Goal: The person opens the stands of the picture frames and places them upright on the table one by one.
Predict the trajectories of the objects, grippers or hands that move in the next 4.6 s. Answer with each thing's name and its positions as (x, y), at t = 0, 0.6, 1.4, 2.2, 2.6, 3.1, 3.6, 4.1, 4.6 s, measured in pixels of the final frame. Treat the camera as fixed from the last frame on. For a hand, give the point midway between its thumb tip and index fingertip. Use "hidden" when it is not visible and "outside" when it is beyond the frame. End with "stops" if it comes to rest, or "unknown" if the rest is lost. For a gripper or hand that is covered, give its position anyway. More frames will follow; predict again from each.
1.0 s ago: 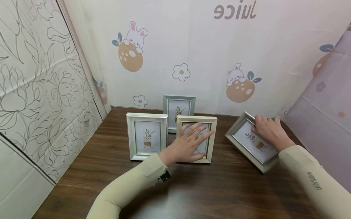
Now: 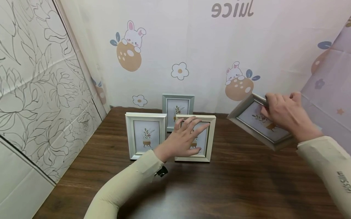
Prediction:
silver-gray picture frame: (264, 122) (261, 125) (254, 126) (247, 115) (245, 105) (231, 109) (218, 113) (211, 119) (205, 122)
left hand: (210, 137) (197, 121) (193, 123) (193, 123) (193, 120) (190, 115) (191, 111) (193, 109) (201, 116)
right hand: (274, 104) (272, 107) (273, 117) (276, 116) (273, 113) (262, 115) (246, 125) (239, 131) (234, 135)

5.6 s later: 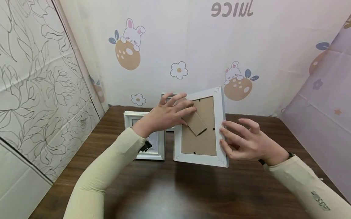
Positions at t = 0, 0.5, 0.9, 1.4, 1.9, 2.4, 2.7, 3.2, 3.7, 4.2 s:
silver-gray picture frame: (200, 127) (202, 125) (202, 125) (202, 125) (202, 124) (209, 114) (218, 108) (229, 107) (235, 107) (238, 109)
left hand: (196, 116) (197, 113) (196, 114) (196, 114) (198, 114) (198, 115) (196, 116) (195, 116) (198, 116) (206, 108)
right hand: (229, 142) (233, 140) (233, 139) (235, 137) (235, 136) (239, 124) (248, 114) (259, 106) (261, 107) (263, 112)

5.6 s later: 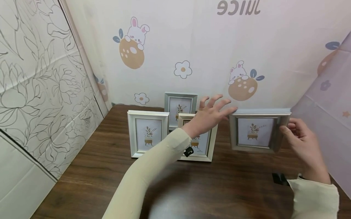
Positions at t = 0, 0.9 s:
silver-gray picture frame: (257, 131) (249, 145)
left hand: (237, 114) (241, 125)
right hand: (287, 125) (279, 140)

